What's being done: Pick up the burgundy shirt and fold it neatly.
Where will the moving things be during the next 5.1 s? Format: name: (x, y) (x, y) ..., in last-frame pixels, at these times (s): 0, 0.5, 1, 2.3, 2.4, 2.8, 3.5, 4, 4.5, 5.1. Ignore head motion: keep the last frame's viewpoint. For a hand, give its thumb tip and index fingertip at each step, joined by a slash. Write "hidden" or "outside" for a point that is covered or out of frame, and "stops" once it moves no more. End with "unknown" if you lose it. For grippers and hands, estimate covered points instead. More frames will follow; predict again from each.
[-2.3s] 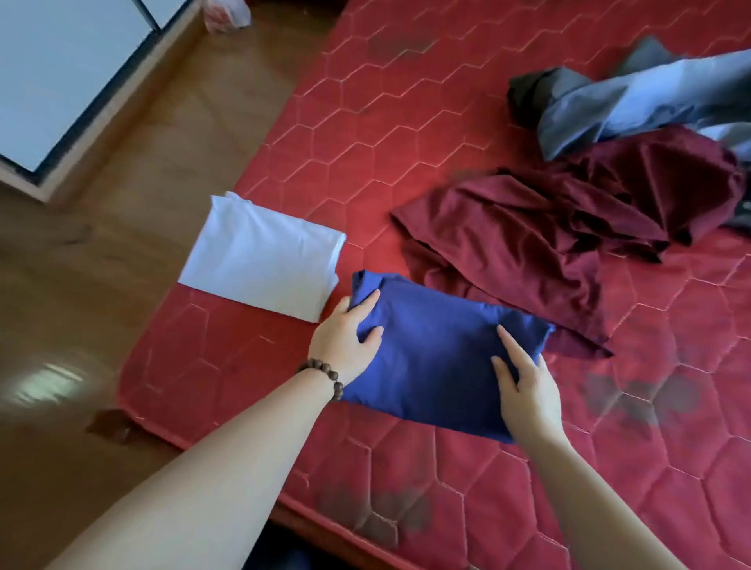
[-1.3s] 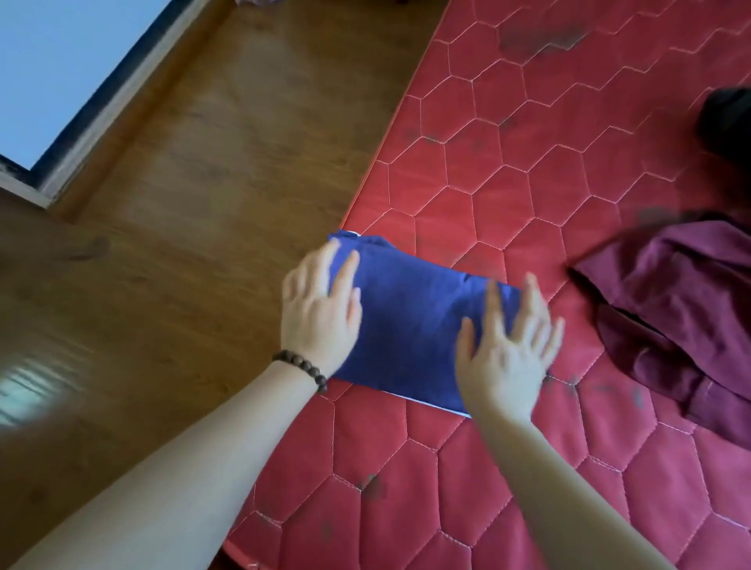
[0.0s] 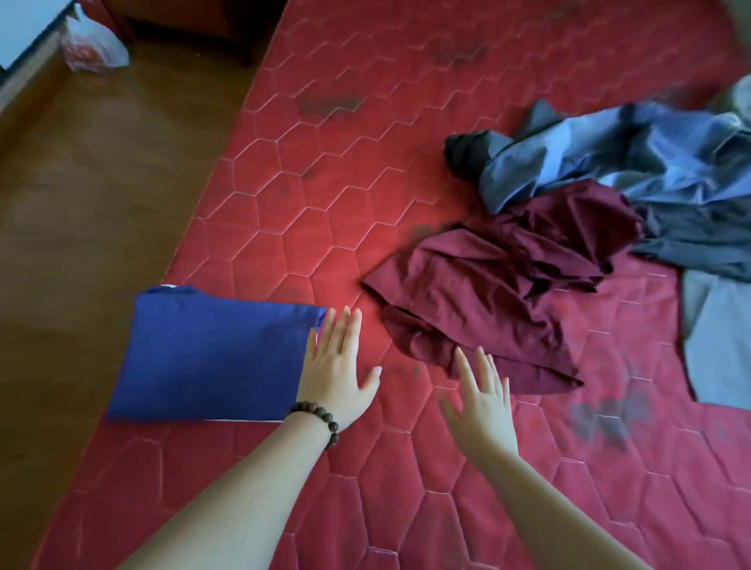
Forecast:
burgundy shirt: (505, 276) (480, 259) (488, 350) (486, 517) (481, 517) (446, 434) (602, 476) outside outside hidden
left hand: (378, 364)/(355, 307) (490, 343)/(480, 307) (514, 509)/(516, 453) (502, 507)/(485, 518) (513, 502)/(485, 499) (580, 416)/(548, 361) outside unknown
right hand: (440, 393)/(460, 346) (512, 349)/(517, 314) (565, 488)/(564, 446) (542, 495)/(521, 468) (548, 491)/(530, 460) (578, 398)/(564, 346) outside unknown

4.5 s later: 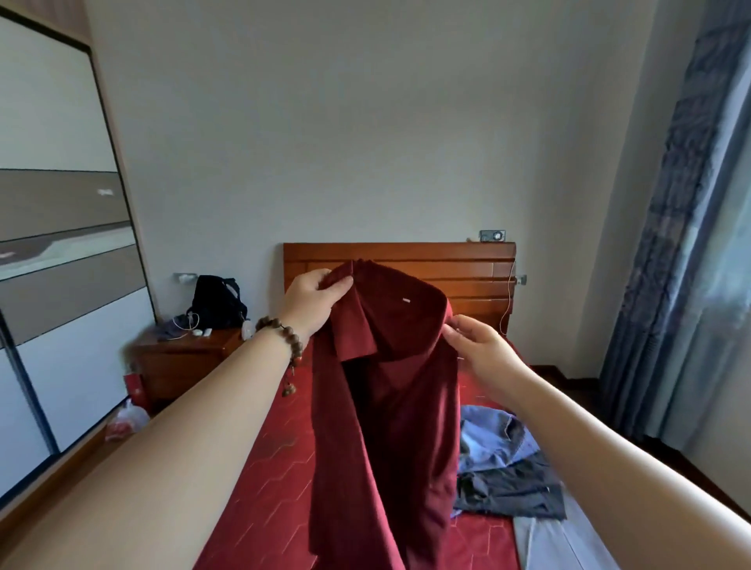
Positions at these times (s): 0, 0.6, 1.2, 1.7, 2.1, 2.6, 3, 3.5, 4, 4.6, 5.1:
burgundy shirt: (390, 417) (424, 442) (449, 419) (430, 427) (418, 442) (425, 436) (451, 422) (467, 412) (486, 408) (497, 425) (457, 445)
left hand: (350, 276)/(344, 291) (354, 341)/(352, 330) (382, 304)/(375, 334) (402, 305)/(397, 319) (436, 308)/(441, 310) (445, 328)/(447, 320) (414, 335)/(425, 321) (416, 356)/(432, 354) (434, 359)/(434, 369) (444, 351)/(437, 355) (407, 395)/(395, 405)
right hand: (438, 330)/(429, 335) (452, 293)/(455, 298) (479, 267)/(476, 266) (485, 297)/(492, 303) (437, 309)/(437, 314) (446, 322)/(436, 276) (460, 280)/(463, 276) (478, 263)/(489, 261) (494, 263)/(498, 262) (551, 287)/(548, 283) (505, 295)/(503, 288)

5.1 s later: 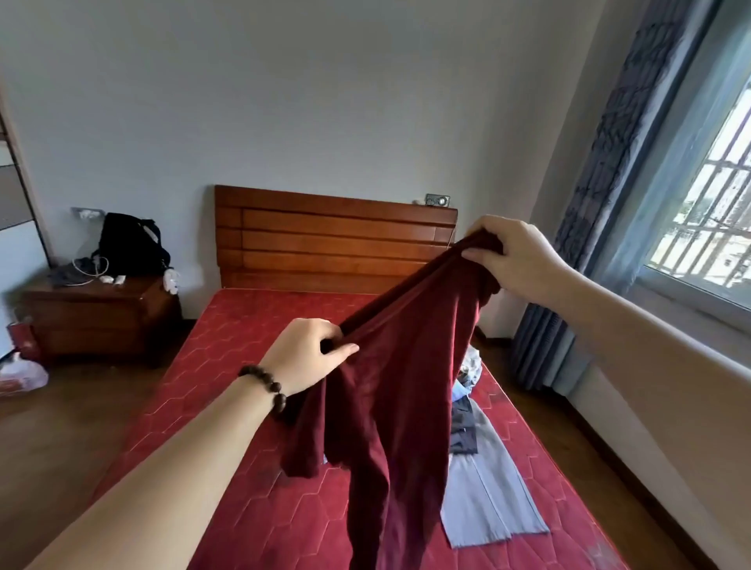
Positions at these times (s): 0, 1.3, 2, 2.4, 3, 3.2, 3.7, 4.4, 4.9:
burgundy shirt: (405, 394) outside outside outside outside outside outside outside outside
left hand: (358, 346)/(346, 356) outside outside outside (272, 519)/(270, 525) (270, 515)/(269, 522) (320, 513)/(319, 507) (359, 517)/(352, 494) outside/(346, 566)
right hand: (464, 251)/(462, 243) outside (579, 513)/(581, 506) (453, 475)/(455, 472) (401, 450)/(402, 446) (388, 450)/(389, 446) (378, 483)/(379, 472) (369, 499)/(369, 479) outside/(384, 549)

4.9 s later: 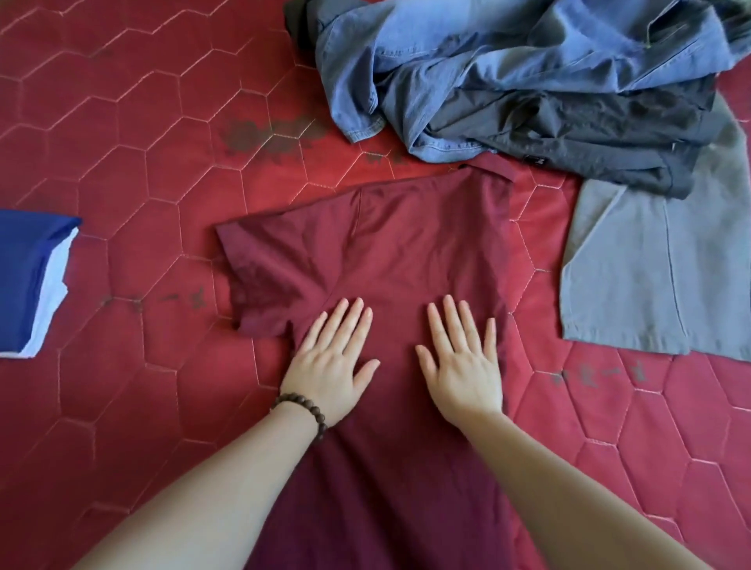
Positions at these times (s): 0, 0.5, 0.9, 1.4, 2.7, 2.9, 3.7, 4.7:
burgundy shirt: (393, 347) (393, 347) (393, 347) (404, 346) (405, 347) (405, 347) (405, 347) (413, 349)
left hand: (372, 358)/(362, 311) (375, 469)/(372, 414) outside/(309, 504) outside outside/(364, 517) (369, 529)/(374, 471) (380, 292)/(368, 250) (296, 326)/(248, 302)
right hand: (422, 346)/(435, 306) (398, 455)/(409, 409) outside/(386, 524) outside outside/(401, 523) (384, 511)/(396, 458) (426, 256)/(437, 221) (331, 233)/(303, 224)

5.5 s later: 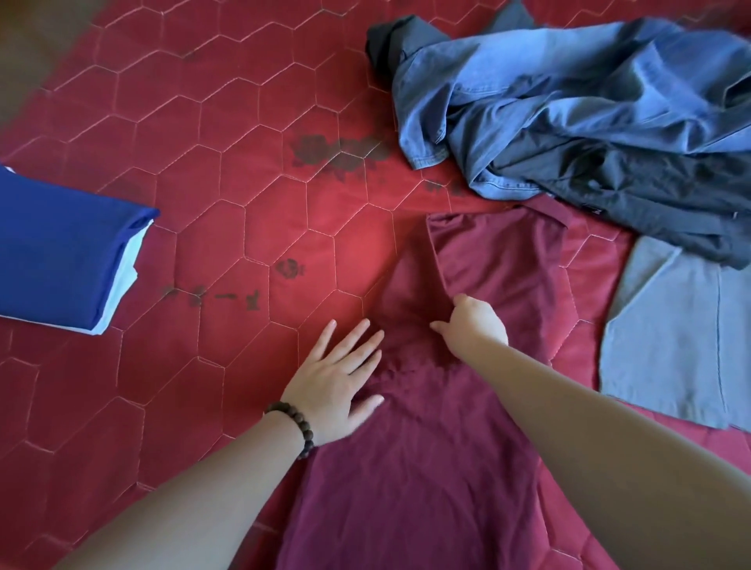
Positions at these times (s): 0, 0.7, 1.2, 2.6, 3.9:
burgundy shirt: (434, 400) (442, 378) (442, 378) (442, 378) (437, 354)
left hand: (376, 392)/(376, 352) (406, 351)/(415, 311) (403, 352)/(416, 313) outside (337, 428)/(337, 441)
right hand: (436, 318)/(454, 311) (441, 266)/(451, 233) (487, 240)/(500, 210) outside (547, 511)/(540, 531)

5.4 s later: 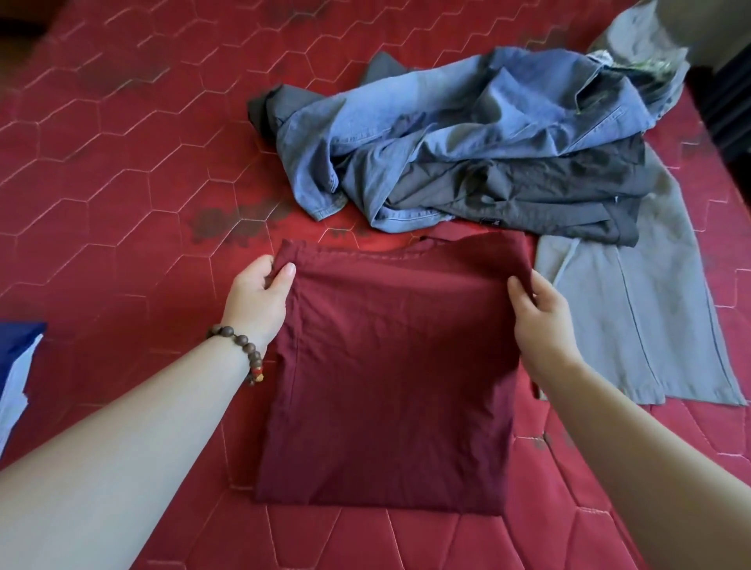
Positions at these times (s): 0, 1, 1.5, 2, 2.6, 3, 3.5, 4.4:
burgundy shirt: (393, 370) (384, 358) (393, 411) (415, 533) (422, 567) (438, 559) (665, 409) (375, 502)
left hand: (289, 263)/(283, 284) (307, 344)/(289, 374) (333, 497)/(311, 510) outside (473, 468)/(517, 443) (471, 413)/(482, 421) (564, 340)/(604, 348) (244, 431)/(279, 404)
right hand: (509, 277)/(494, 271) (457, 342)/(483, 367) (480, 482)/(507, 510) outside outside outside outside outside

